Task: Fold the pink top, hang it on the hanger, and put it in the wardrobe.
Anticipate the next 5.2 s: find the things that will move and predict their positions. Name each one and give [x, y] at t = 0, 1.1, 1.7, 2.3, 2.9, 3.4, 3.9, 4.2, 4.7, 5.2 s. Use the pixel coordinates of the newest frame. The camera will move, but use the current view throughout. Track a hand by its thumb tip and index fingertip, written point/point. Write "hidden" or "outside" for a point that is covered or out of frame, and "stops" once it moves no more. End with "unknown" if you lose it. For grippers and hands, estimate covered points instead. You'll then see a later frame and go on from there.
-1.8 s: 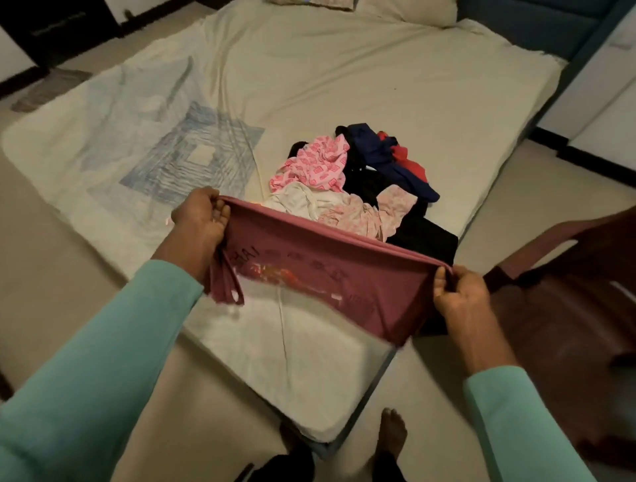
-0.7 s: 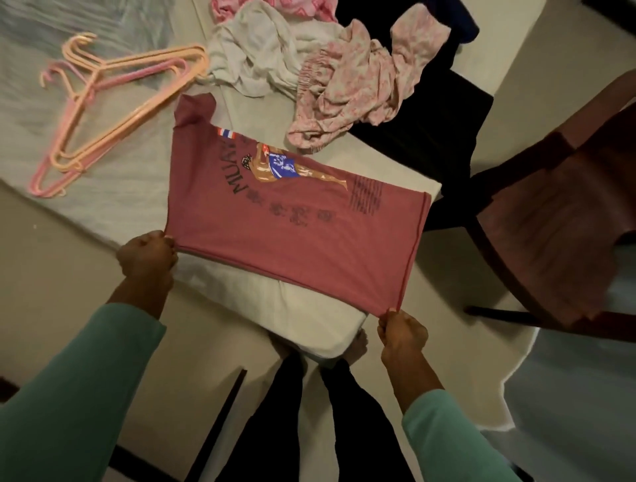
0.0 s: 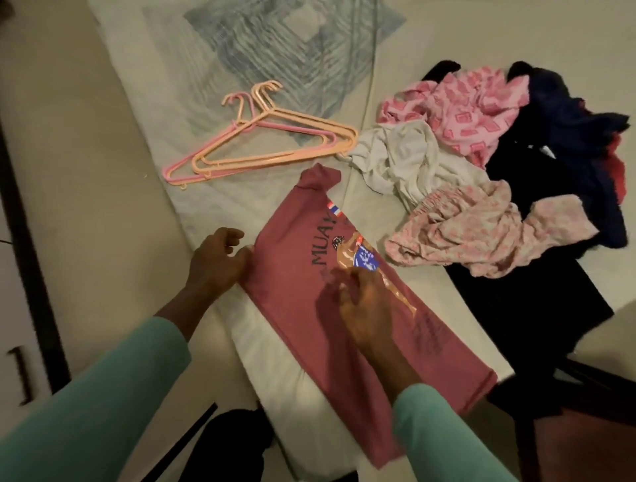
dark pink Muay Thai tank top: [333, 323] [330, 304] [317, 287] [319, 282] [309, 274] [299, 258] [303, 242] [304, 244] [302, 247] [305, 251]
left hand: [253, 241]/[242, 231] [316, 220]/[307, 206] [266, 143]/[275, 142] [248, 133]/[233, 124] [242, 142]/[245, 137] [245, 150]/[242, 147] [240, 158]/[241, 149] [244, 143]/[235, 143] [230, 147]/[231, 140] [232, 153]/[225, 144]
right hand: [342, 280]/[344, 270] [342, 221]/[347, 214] [336, 220]/[348, 205] [336, 222]/[343, 211] [299, 207]/[307, 190] [294, 153]/[305, 151] [284, 131]/[284, 129] [293, 132]/[294, 132] [303, 179]/[309, 175] [329, 168]/[334, 165]

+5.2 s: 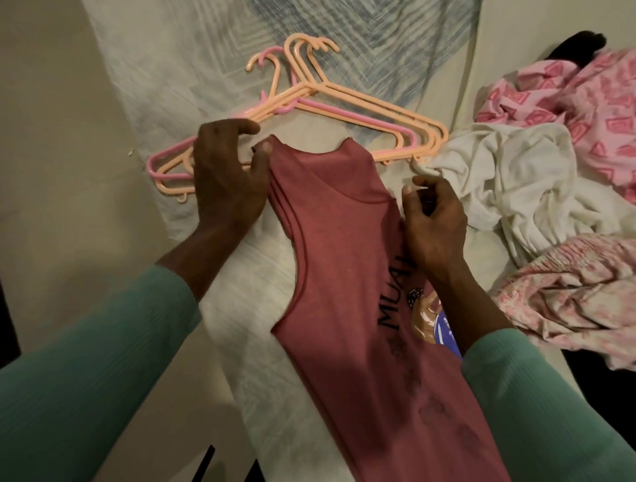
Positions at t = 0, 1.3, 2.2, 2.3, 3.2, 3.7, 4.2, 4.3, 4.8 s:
dark pink Muay Thai tank top: [368, 318] [443, 453] hidden hidden hidden hidden hidden hidden hidden
left hand: [265, 154]/[253, 139] [360, 479]/[361, 461] unknown
right hand: [412, 189]/[416, 183] [540, 402]/[542, 394] unknown

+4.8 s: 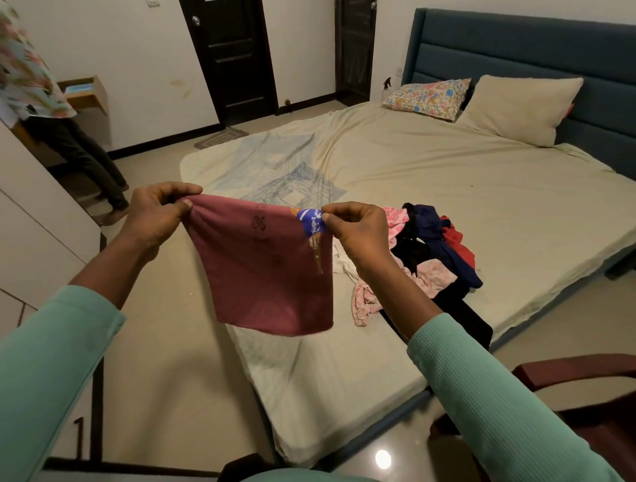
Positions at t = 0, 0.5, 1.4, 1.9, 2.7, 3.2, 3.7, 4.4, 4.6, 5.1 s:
dark pink Muay Thai tank top: [266, 262] [271, 254] [278, 265] [256, 243] [298, 325] [297, 323] [296, 321] [297, 314] [299, 318] [299, 320]
peach plastic hanger: [273, 243] [273, 243] [273, 243] [273, 243] [273, 243] [273, 243] [272, 250] [272, 260] [287, 284] [306, 356]
left hand: [186, 202]/[195, 188] [194, 202]/[203, 187] [217, 239]/[223, 234] [216, 227]/[224, 225] [273, 384]/[277, 377] [278, 335]/[276, 336] [278, 262]/[277, 255] [284, 259]/[287, 257] [294, 282]/[298, 278] [315, 357]/[320, 351]
right hand: [325, 220]/[324, 213] [334, 224]/[335, 223] [347, 245]/[348, 244] [323, 220]/[319, 218] [354, 358]/[350, 345] [320, 318]/[323, 306] [313, 296]/[318, 284] [314, 296]/[318, 284] [321, 291]/[327, 278] [355, 297]/[348, 298]

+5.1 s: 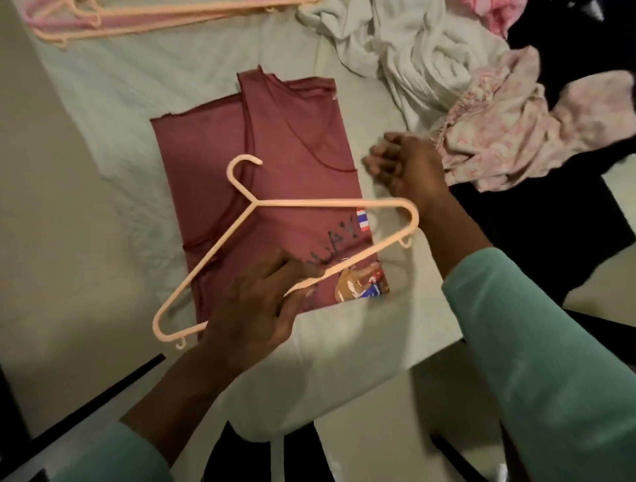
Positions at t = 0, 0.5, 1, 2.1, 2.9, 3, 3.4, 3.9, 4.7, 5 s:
dark pink Muay Thai tank top: [268, 194] [270, 211] [266, 191] [284, 243] [284, 253] [290, 247] hidden hidden hidden hidden
peach plastic hanger: [278, 244] [289, 277] [286, 274] [293, 265] [283, 196] [270, 179] hidden hidden hidden hidden
left hand: [304, 287]/[316, 273] [299, 314]/[301, 296] [284, 270]/[279, 255] [302, 328]/[292, 307] [229, 202]/[225, 189] [198, 197]/[195, 181] unknown
right hand: [399, 145]/[384, 144] [370, 270]/[378, 245] [376, 251]/[371, 240] [405, 300]/[399, 292] [374, 250]/[379, 255] [374, 243]/[374, 251] unknown

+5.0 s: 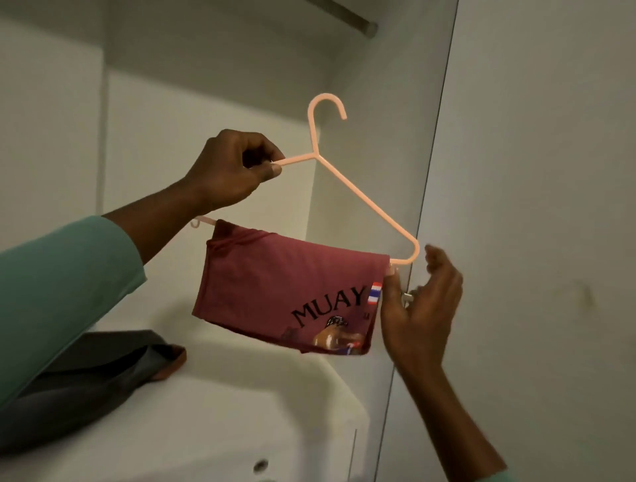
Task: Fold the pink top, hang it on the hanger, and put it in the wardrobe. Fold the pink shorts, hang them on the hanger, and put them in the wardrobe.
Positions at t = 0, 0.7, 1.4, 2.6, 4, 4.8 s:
dark pink Muay Thai tank top: [293, 290] [334, 179] [339, 129] [301, 135] hidden hidden
peach plastic hanger: [313, 199] [325, 105] [350, 75] [309, 92] hidden hidden
left hand: [277, 169]/[280, 164] [333, 108]/[328, 96] [375, 107]/[370, 90] [388, 213]/[401, 185] unknown
right hand: [394, 269]/[428, 250] [377, 76]/[388, 94] [381, 50]/[389, 46] [405, 208]/[421, 163] unknown

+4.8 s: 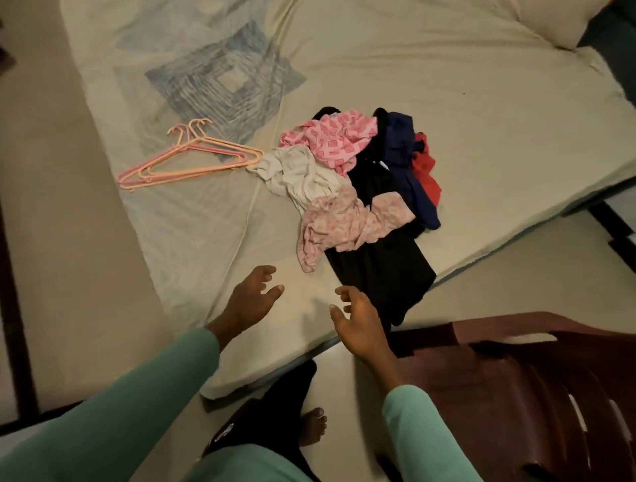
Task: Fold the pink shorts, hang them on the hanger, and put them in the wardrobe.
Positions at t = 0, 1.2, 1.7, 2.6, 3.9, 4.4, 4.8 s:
pale pink floral shorts: [346, 223] [332, 207] [331, 207] [240, 219] [150, 205] [182, 168] [286, 211]
left hand: [281, 290]/[274, 274] [320, 202]/[314, 183] [241, 199]/[239, 183] outside outside outside [88, 73]/[96, 72]
right hand: [331, 309]/[335, 293] [330, 167]/[326, 165] [386, 152]/[374, 129] [293, 168]/[284, 143] [259, 108]/[259, 104] [310, 118]/[315, 97] [389, 72]/[377, 78]

